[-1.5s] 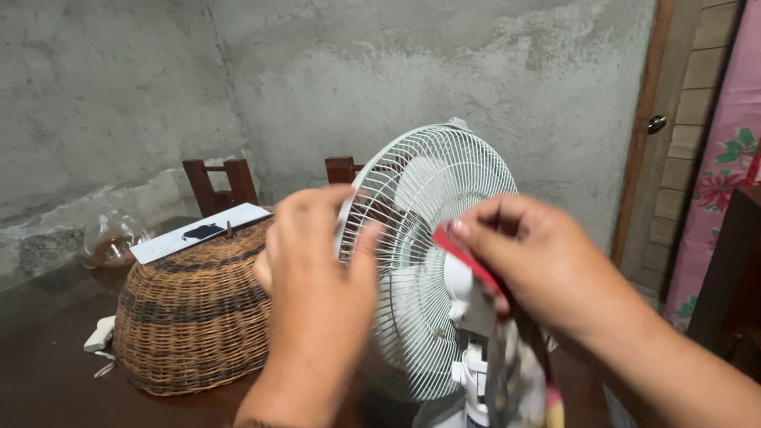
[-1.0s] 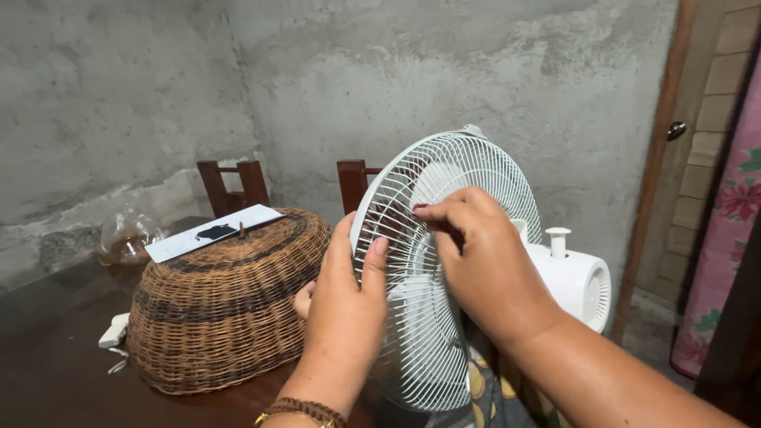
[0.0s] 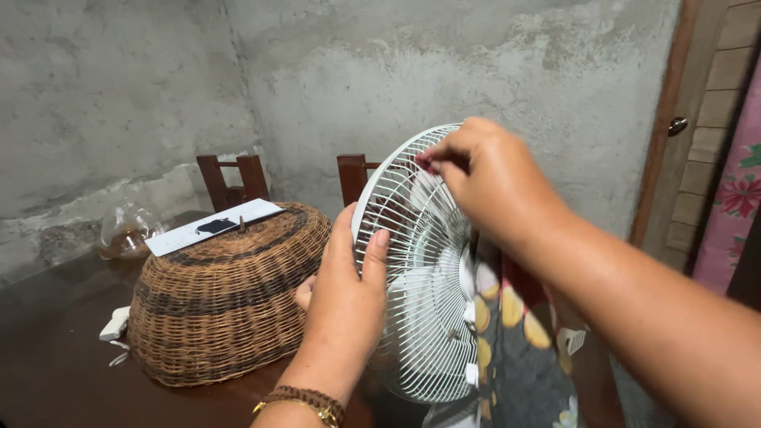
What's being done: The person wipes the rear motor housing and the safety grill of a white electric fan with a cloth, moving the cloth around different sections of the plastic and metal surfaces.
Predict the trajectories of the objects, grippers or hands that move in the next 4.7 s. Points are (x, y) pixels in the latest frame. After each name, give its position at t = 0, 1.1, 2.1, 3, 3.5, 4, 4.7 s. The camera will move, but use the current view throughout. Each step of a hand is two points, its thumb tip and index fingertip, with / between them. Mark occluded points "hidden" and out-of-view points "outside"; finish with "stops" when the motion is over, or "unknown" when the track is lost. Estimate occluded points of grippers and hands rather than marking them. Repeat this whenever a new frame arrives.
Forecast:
white electric fan: (458, 271) (480, 269) (494, 263) (512, 271) (515, 269) (515, 273) (494, 263)
red and gray floral cloth: (518, 315) (527, 290) (702, 300) (581, 390) (564, 389) (555, 376) (557, 369)
left hand: (383, 233)/(361, 203) (390, 196)/(378, 169) (536, 309)/(530, 306) (525, 317)/(493, 243) (483, 284)/(453, 237) (500, 288)/(436, 208) (531, 309)/(473, 195)
right hand: (435, 167)/(426, 157) (503, 129)/(503, 135) (736, 27)/(703, 62) (556, 275)/(538, 280) (522, 266)/(515, 274) (473, 248)/(468, 234) (522, 292)/(484, 266)

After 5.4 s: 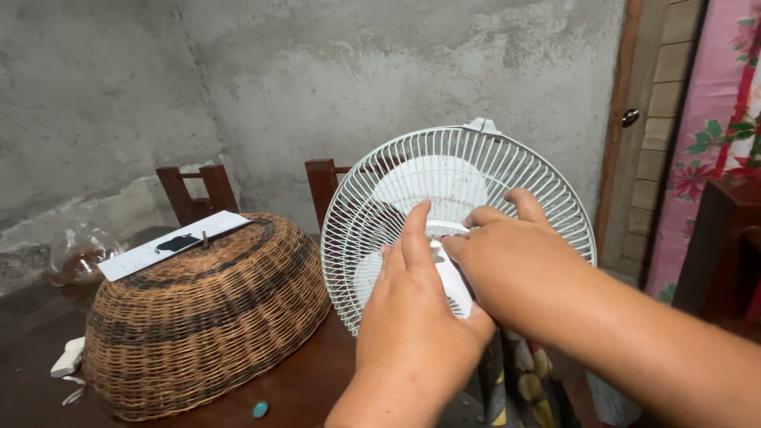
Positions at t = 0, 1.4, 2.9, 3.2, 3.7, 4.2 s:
red and gray floral cloth: (521, 363) (534, 366) (529, 368) (516, 373) (512, 370) (537, 303)
left hand: (483, 306)/(417, 198) (416, 224)/(379, 198) (377, 182)/(388, 187) (425, 226)/(405, 191) (437, 245)/(422, 213) (431, 245)/(407, 209)
right hand: (480, 283)/(454, 251) (462, 256)/(454, 250) (448, 244)/(432, 223) (445, 250)/(428, 261) (465, 274)/(445, 246) (535, 198)/(513, 212)

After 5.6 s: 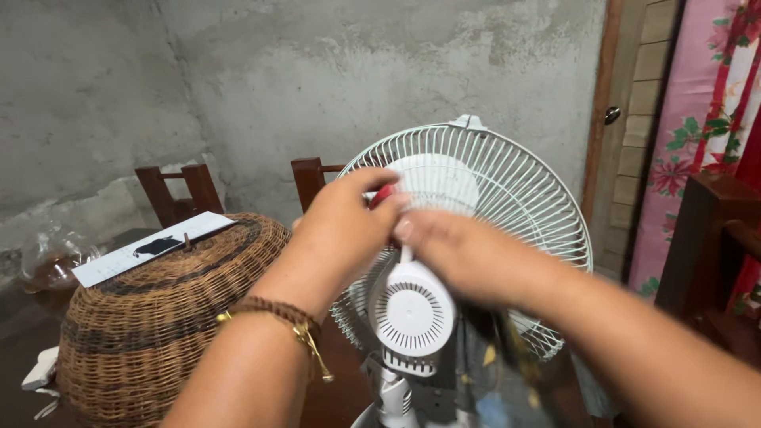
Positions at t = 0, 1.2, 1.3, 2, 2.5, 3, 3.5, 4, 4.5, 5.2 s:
white electric fan: (447, 266) (441, 263) (450, 265) (435, 266) (441, 266) (447, 264) (432, 265) stops
red and gray floral cloth: (493, 345) (386, 265) (395, 270) (524, 310) (487, 349) (457, 360) (475, 349) (532, 253) (500, 335) (501, 334)
left hand: (408, 203)/(399, 192) (316, 234)/(367, 224) (305, 240)/(356, 231) (385, 264)/(397, 240) (399, 288)/(381, 255) (381, 279)/(333, 255) (413, 286)/(367, 251) (410, 279)/(365, 242) (413, 280)/(398, 250) (400, 289)/(395, 259)
right hand: (402, 231)/(388, 235) (402, 347)/(382, 287) (411, 361)/(382, 297) (542, 225)/(503, 230) (383, 248)/(361, 246) (381, 232)/(371, 248) (433, 214)/(401, 242) (567, 100)/(534, 100) (421, 223)/(419, 220) (488, 225)/(462, 221)

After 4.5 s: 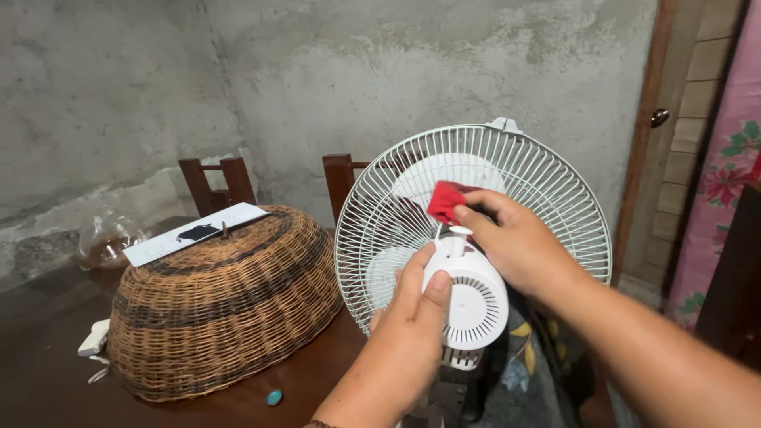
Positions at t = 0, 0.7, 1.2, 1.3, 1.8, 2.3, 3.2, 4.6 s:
red and gray floral cloth: (529, 333) (531, 331) (554, 311) (560, 314) (566, 316) (586, 344) (565, 308) (570, 363)
left hand: (446, 271)/(431, 243) (433, 278)/(428, 251) (431, 277)/(433, 249) (428, 276)/(433, 250) (423, 279)/(429, 249) (428, 276)/(434, 251) (431, 276)/(436, 251) (507, 286)/(461, 219)
right hand: (455, 218)/(452, 215) (523, 223)/(497, 218) (514, 223)/(469, 213) (526, 226)/(474, 213) (547, 230)/(481, 198) (568, 253)/(493, 232) (520, 225)/(470, 203) (553, 300)/(500, 245)

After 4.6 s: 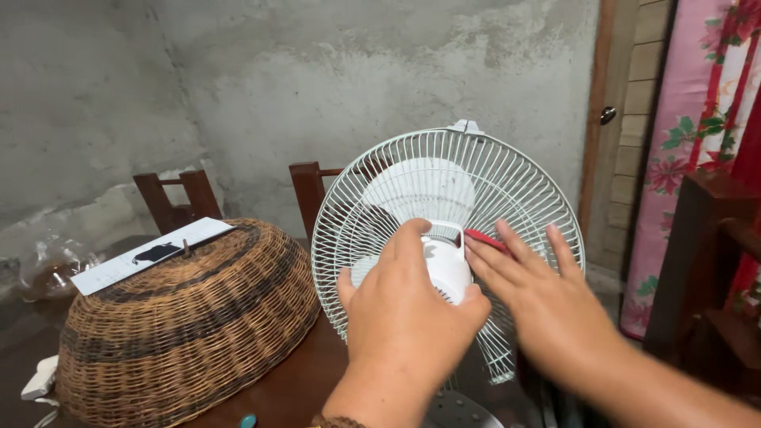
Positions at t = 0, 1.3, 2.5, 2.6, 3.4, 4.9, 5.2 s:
white electric fan: (445, 262) (447, 259) (436, 263) (430, 255) (449, 272) (453, 261) (449, 265)
red and gray floral cloth: (541, 363) (557, 360) (552, 347) (558, 338) (564, 351) (606, 313) (603, 310)
left hand: (475, 292)/(426, 227) (477, 298)/(418, 220) (469, 300)/(412, 227) (470, 299)/(412, 230) (514, 225)/(510, 219) (420, 212)/(344, 175) (418, 215)/(344, 176)
right hand: (521, 301)/(467, 249) (563, 281)/(519, 233) (502, 241)/(500, 230) (525, 221)/(525, 213) (517, 260)/(516, 243) (546, 197)/(556, 188) (552, 186)/(561, 184)

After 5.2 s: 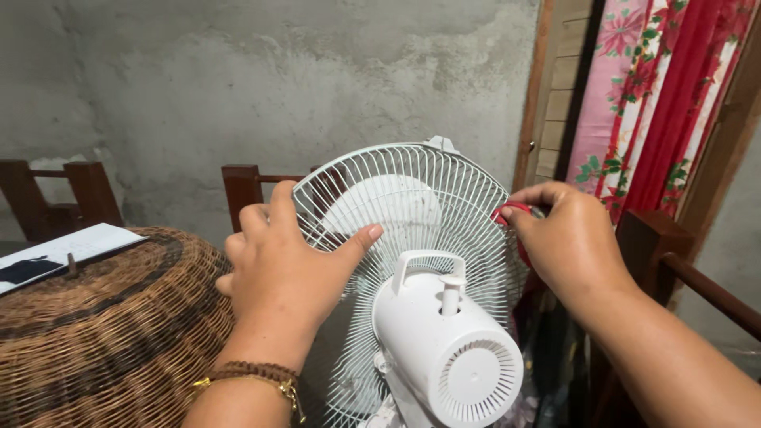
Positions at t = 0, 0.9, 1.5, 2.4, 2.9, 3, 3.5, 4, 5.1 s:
white electric fan: (409, 290) (413, 293) (405, 291) (407, 288) (398, 287) (401, 286) (390, 288) stops
red and gray floral cloth: (552, 333) (585, 328) (554, 340) (564, 330) (553, 368) (552, 357) (535, 348) (549, 345) (545, 350)
left hand: (378, 235)/(292, 186) (381, 234)/(297, 181) (379, 236)/(294, 185) (373, 240)/(289, 180) (450, 266)/(446, 230) (451, 270)/(452, 241) (457, 273)/(458, 247) stops
right hand: (508, 210)/(514, 208) (545, 212)/(539, 215) (515, 224)/(525, 227) (522, 214)/(509, 221) (497, 260)/(493, 254) (507, 249)/(505, 245) (486, 240)/(505, 228) (518, 227)/(527, 227) (509, 230)/(517, 229)

